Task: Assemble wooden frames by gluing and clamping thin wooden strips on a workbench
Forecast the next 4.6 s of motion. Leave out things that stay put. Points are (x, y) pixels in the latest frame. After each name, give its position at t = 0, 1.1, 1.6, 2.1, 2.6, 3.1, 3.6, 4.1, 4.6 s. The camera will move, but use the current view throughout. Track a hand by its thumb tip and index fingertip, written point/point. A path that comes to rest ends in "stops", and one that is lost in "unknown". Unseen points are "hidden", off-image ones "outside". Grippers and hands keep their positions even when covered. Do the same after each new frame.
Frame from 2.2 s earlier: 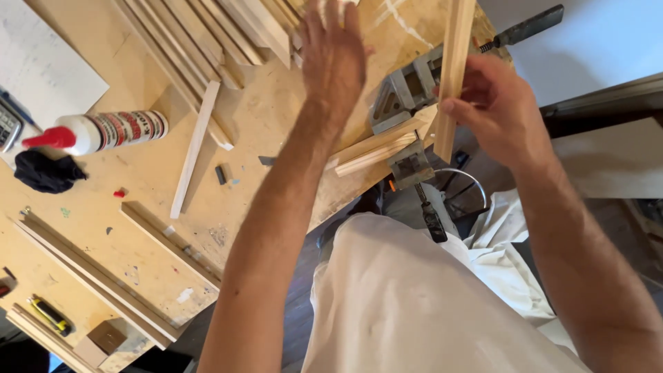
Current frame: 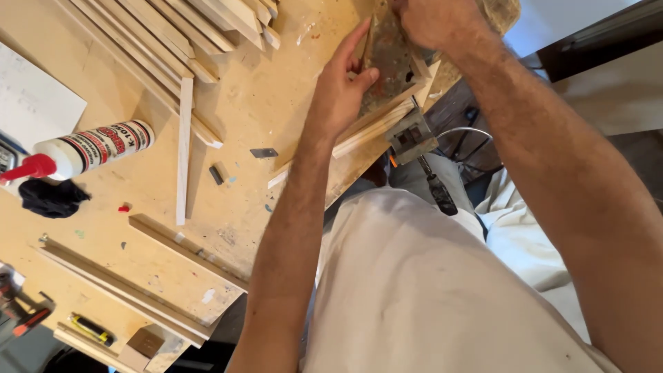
thin mitred wooden strip: hidden (390, 17) (390, 17) (390, 17) (390, 17) (390, 17) (390, 17) (386, 45) (398, 53)
paint-stained triangular block: (390, 60) (377, 68) (377, 68) (385, 53) (383, 56) (381, 48) (385, 51) (387, 29) (387, 29)
clamp screw with black handle: (440, 194) (440, 194) (440, 194) (431, 199) (424, 200) (408, 191) (417, 197) (448, 127) (448, 127)
left hand: (373, 73)/(366, 21) (344, 166)/(319, 158) (398, 92)/(348, 56) (409, 76)/(355, 36) (409, 76)/(355, 37) (411, 79)/(360, 32) (411, 83)/(362, 35) (376, 3)/(380, 11) (389, 44)/(391, 18)

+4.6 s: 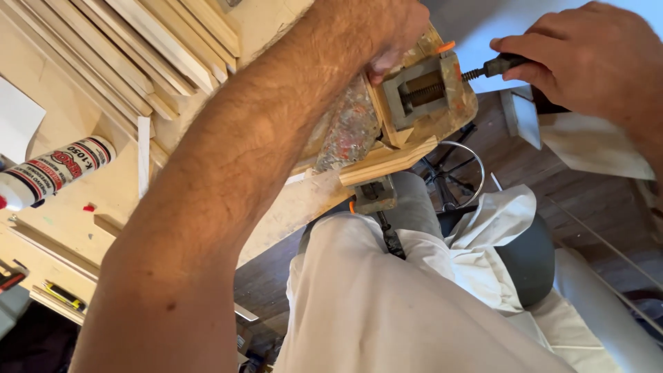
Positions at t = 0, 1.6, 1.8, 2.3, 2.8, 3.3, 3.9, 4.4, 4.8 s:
thin mitred wooden strip: (377, 98) hidden (376, 34) stops
thin mitred wooden strip: (300, 176) (300, 176) (300, 176) (300, 176) (300, 176) (320, 163) (321, 163) (328, 158) (330, 153)
short grooved wooden block: (388, 162) (388, 162) (388, 162) (388, 162) (388, 162) (388, 162) (403, 137) (357, 159) (358, 156)
clamp screw with black handle: (508, 64) (505, 43) (501, 35) (514, 35) (547, 6) hidden hidden hidden hidden
clamp screw with black handle: (393, 241) (393, 241) (393, 241) (393, 241) (393, 241) (383, 244) (396, 246) (408, 248) (419, 250)
right hand: (507, 63)/(501, 47) (501, 50)/(505, 26) (522, 46)/(506, 27) (507, 35)/(534, 36) (489, 156)/(492, 144) (397, 211)/(406, 227) (358, 181)/(431, 131) (359, 173)/(381, 151) (401, 133)/(436, 120)

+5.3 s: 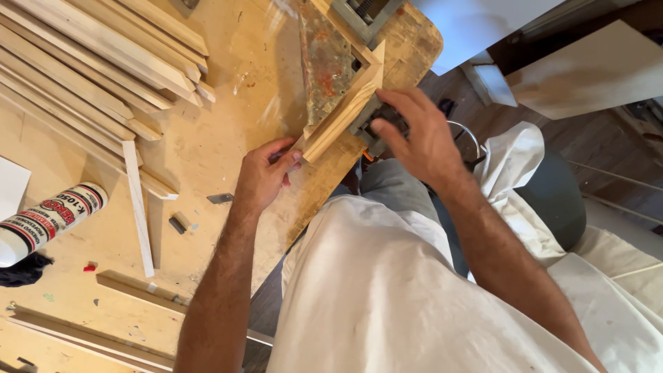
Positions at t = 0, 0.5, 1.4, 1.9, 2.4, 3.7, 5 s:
thin mitred wooden strip: (316, 128) (320, 129) (320, 128) (318, 123) (297, 131) (280, 170) (275, 168)
clamp screw with black handle: hidden hidden hidden hidden outside hidden (387, 49)
clamp screw with black handle: (417, 173) (417, 173) (417, 173) (417, 173) (417, 173) (388, 205) (366, 229)
small gray strip of nails: (177, 225) (177, 225) (177, 225) (177, 225) (177, 225) (177, 225) (271, 233)
left hand: (299, 155)/(296, 140) (297, 151)/(294, 138) (297, 152)/(296, 141) (298, 151)/(295, 140) (288, 153)/(288, 141) (277, 174)/(280, 159) (273, 256)/(257, 244)
right hand: (375, 115)/(379, 94) (388, 154)/(409, 112) (416, 98)/(438, 103) (491, 11)/(472, 27) outside (382, 193)/(410, 204) (285, 230)/(287, 220)

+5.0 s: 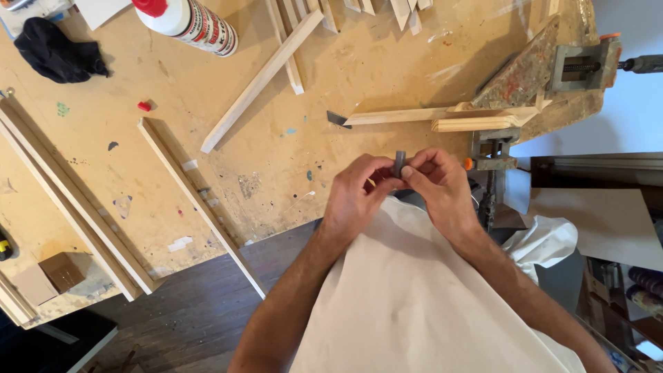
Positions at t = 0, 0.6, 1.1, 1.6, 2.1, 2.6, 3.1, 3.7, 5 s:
small gray strip of nails: (400, 164) (398, 179) (395, 180) (398, 181) (397, 184) (395, 189) (364, 165) (332, 140) (332, 140)
left hand: (405, 181)/(396, 162) (391, 178)/(397, 174) (390, 180)/(394, 175) (391, 184)/(392, 174) (392, 185)/(395, 179) (395, 187)/(393, 177) (346, 156)/(343, 156) (322, 184)/(322, 180) (568, 199)/(576, 200)
right hand: (406, 170)/(412, 163) (398, 187)/(408, 175) (394, 187)/(404, 177) (392, 191)/(405, 178) (393, 189)/(401, 174) (396, 189)/(409, 177) (374, 186)/(383, 176) outside/(450, 4) (546, 213)/(539, 210)

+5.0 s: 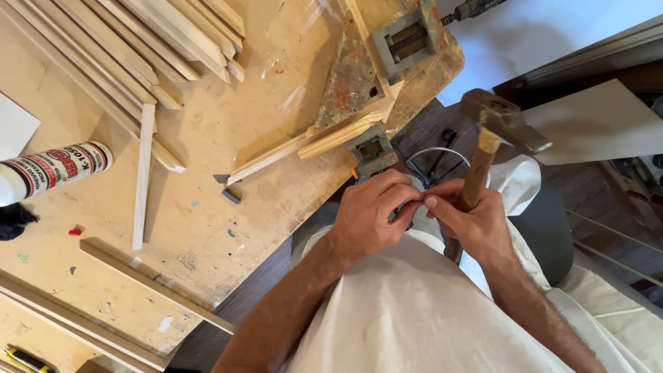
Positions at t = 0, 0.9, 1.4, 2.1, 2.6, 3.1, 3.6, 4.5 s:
hammer with wooden handle: (481, 166) (471, 165) (459, 155) (425, 136) (424, 134) (438, 138) (424, 134) (423, 130)
left hand: (419, 196)/(421, 198) (386, 101)/(388, 109) (381, 97)/(385, 109) (383, 94)/(383, 106) stops
right hand: (430, 201)/(426, 197) (444, 188)/(443, 192) (453, 176)/(448, 176) (428, 167)/(435, 130) (426, 166)/(435, 130) (435, 169)/(447, 134) (424, 163)/(434, 127) (423, 161)/(431, 125)

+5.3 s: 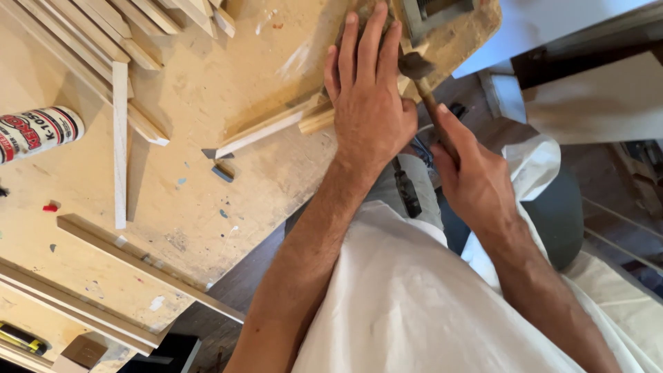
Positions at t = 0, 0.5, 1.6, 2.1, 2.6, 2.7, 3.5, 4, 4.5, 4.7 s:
hammer with wooden handle: (433, 112) hidden (418, 96) (433, 123) (429, 109) (402, 132) (108, 225) (63, 264) (77, 262) (77, 262)
left hand: (397, 103)/(398, 28) (505, 136)/(479, 139) (402, 123)/(400, 120) unknown
right hand: (441, 152)/(450, 109) (456, 184)/(463, 182) (444, 162)/(449, 174) (449, 161)/(454, 177) (451, 173)/(447, 182) (448, 197)/(448, 202) (166, 244)/(186, 239) (109, 287)/(122, 280) (301, 171)/(299, 174) outside

